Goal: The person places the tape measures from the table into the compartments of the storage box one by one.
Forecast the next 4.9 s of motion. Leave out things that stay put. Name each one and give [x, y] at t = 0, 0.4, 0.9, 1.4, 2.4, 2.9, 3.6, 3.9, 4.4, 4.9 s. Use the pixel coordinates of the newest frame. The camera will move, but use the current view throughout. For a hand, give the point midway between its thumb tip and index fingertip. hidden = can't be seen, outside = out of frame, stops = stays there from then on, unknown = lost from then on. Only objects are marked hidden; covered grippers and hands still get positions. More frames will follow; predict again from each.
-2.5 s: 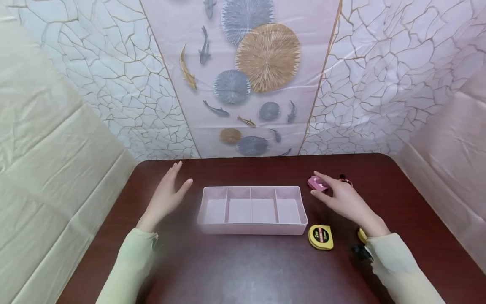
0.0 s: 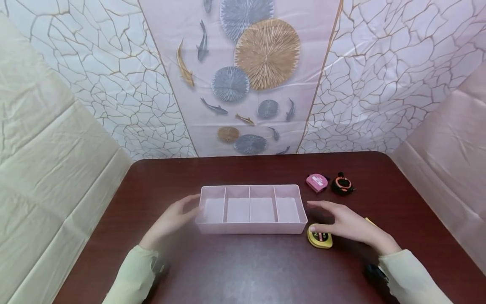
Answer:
yellow tape measure: [320, 236] [320, 236] [321, 235] [320, 236] [326, 228] [331, 221] [337, 203] [340, 191] [349, 175] [330, 167]
right hand: [312, 214] [318, 222] [322, 232] [319, 234] [326, 227] [331, 220] [339, 204] [341, 191] [350, 175] [331, 167]

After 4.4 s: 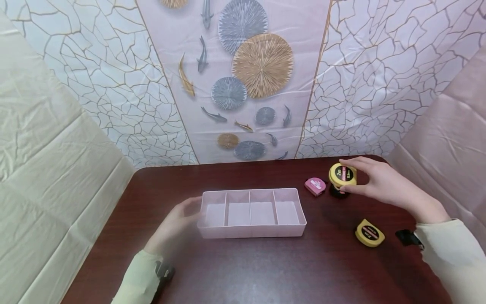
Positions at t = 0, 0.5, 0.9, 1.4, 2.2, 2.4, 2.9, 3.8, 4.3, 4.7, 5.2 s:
yellow tape measure: [343, 176] [325, 168] [308, 163] [289, 154] [255, 142] [251, 141] [239, 139] [222, 147] [215, 150] [208, 152] [208, 157]
right hand: [344, 176] [326, 169] [310, 163] [291, 154] [258, 144] [253, 143] [241, 141] [225, 148] [218, 150] [211, 152] [210, 157]

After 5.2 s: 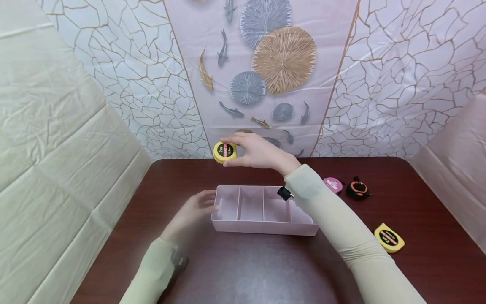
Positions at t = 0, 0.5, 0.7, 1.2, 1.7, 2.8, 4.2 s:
yellow tape measure: [225, 152] [224, 160] [223, 166] [221, 181] [222, 185] [225, 195] [226, 200]
right hand: [227, 152] [227, 160] [226, 167] [224, 182] [226, 185] [229, 196] [230, 203]

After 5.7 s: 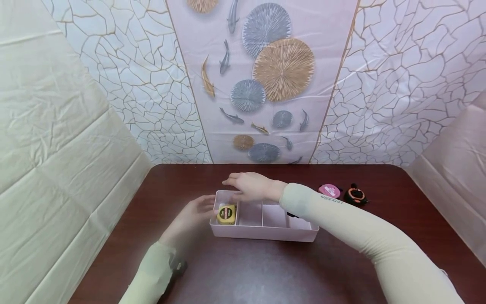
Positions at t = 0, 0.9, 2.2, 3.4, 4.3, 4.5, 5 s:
right hand: [232, 190] [251, 167] [317, 151] [362, 171] [370, 203] [371, 209] [375, 224]

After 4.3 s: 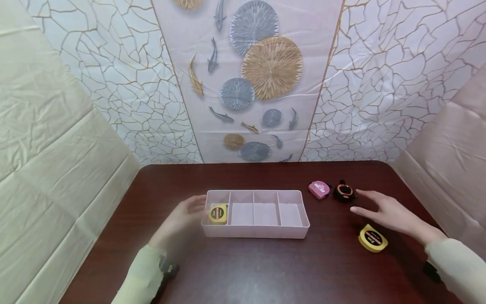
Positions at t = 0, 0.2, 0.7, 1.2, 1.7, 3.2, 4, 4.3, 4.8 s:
yellow tape measure: [373, 239] [373, 239] [373, 239] [373, 239] [372, 239] [375, 237] [380, 227] [385, 221] [394, 210]
right hand: [358, 199] [359, 205] [363, 219] [362, 227] [361, 232] [365, 234] [371, 222] [376, 217] [386, 205]

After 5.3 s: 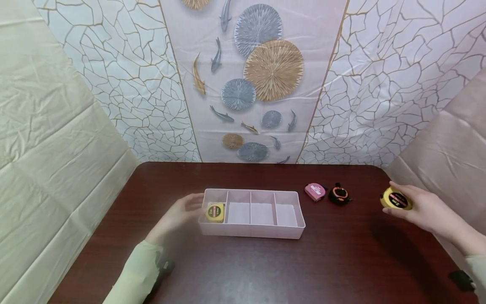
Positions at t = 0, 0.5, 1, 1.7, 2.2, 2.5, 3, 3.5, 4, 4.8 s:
yellow tape measure: [397, 200] [403, 188] [411, 178] [419, 171] [420, 170] [417, 167] [410, 166] [405, 165] [399, 166] [391, 161]
right hand: [389, 195] [394, 183] [401, 173] [408, 164] [411, 163] [408, 160] [401, 161] [397, 160] [391, 161] [382, 158]

